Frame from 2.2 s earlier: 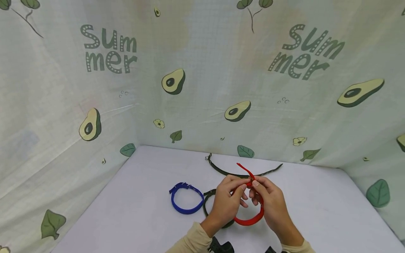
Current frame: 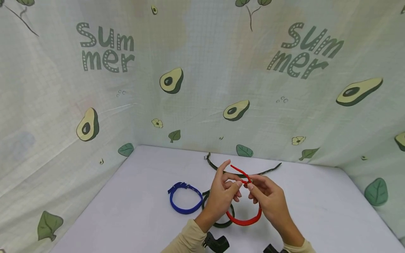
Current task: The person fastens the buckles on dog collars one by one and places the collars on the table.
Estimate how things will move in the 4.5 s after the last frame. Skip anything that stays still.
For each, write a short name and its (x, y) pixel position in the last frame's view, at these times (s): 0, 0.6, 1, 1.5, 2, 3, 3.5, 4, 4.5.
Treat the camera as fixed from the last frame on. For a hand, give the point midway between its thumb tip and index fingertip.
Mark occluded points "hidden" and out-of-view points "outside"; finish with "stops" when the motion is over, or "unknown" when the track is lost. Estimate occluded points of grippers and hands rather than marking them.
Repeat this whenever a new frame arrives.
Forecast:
left hand: (239, 173) (242, 178) (244, 177) (250, 188) (252, 191) (251, 189) (250, 188) (248, 185) (246, 185)
right hand: (251, 184) (252, 184) (256, 184) (258, 187) (256, 183) (259, 189) (257, 190) stops

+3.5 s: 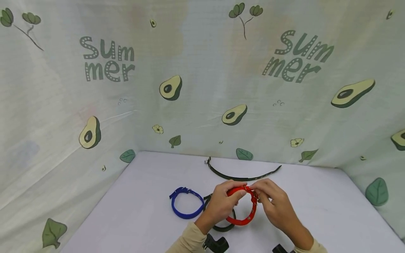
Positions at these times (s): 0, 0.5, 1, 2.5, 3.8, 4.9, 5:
red dog collar: (240, 205) (241, 206) (242, 207) (254, 211) (255, 206) stops
right hand: (255, 192) (254, 191) (254, 191) (259, 191) (266, 198) (269, 201) (269, 201)

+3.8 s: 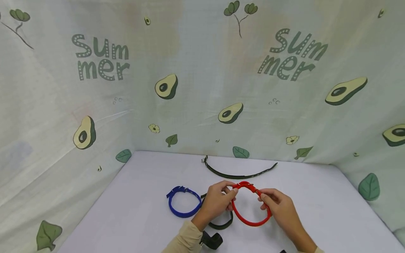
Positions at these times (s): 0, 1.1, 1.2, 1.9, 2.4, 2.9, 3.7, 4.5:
red dog collar: (252, 204) (254, 204) (254, 204) (254, 206) (255, 209) (255, 210) (257, 213) (256, 216)
left hand: (240, 190) (242, 194) (242, 195) (243, 199) (244, 201) (244, 202) stops
right hand: (262, 195) (266, 198) (266, 198) (266, 201) (266, 204) (266, 207) (268, 210) (268, 212)

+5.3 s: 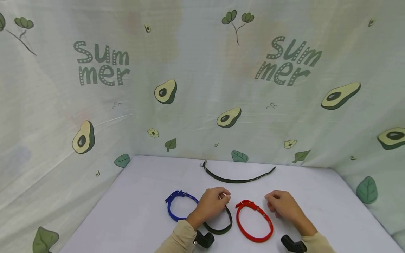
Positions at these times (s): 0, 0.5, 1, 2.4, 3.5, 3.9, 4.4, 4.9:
dark green dog collar: (237, 181) (237, 181) (237, 181) (240, 181) (242, 180) (242, 183) (241, 185) (245, 190)
left hand: (232, 199) (219, 188) (217, 180) (217, 179) (217, 178) (215, 181) (215, 180) (219, 181)
right hand: (269, 202) (271, 189) (268, 181) (266, 182) (271, 182) (273, 183) (273, 184) (278, 182)

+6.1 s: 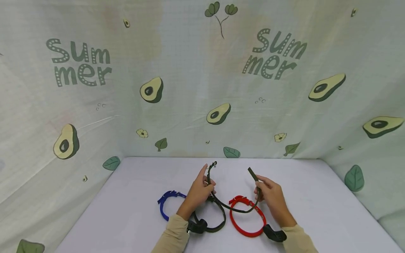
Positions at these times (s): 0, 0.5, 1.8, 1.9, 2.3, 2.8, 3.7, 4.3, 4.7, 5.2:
dark green dog collar: (236, 207) (234, 211) (232, 207) (231, 207) (231, 209) (227, 209) (231, 206) (235, 206) (237, 205) (234, 201)
left hand: (211, 176) (216, 179) (217, 179) (218, 180) (221, 181) (220, 181) (224, 180) (232, 182) (233, 181) (227, 176)
right hand: (259, 181) (253, 184) (246, 189) (245, 190) (242, 190) (237, 192) (237, 190) stops

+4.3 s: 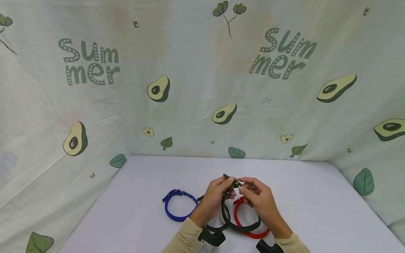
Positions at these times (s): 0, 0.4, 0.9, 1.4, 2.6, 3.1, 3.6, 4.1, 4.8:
left hand: (238, 183) (238, 181) (233, 176) (232, 174) (244, 186) (243, 186) (241, 183) stops
right hand: (241, 187) (240, 186) (240, 188) (243, 189) (254, 177) (256, 175) (252, 178) (251, 180) (250, 182)

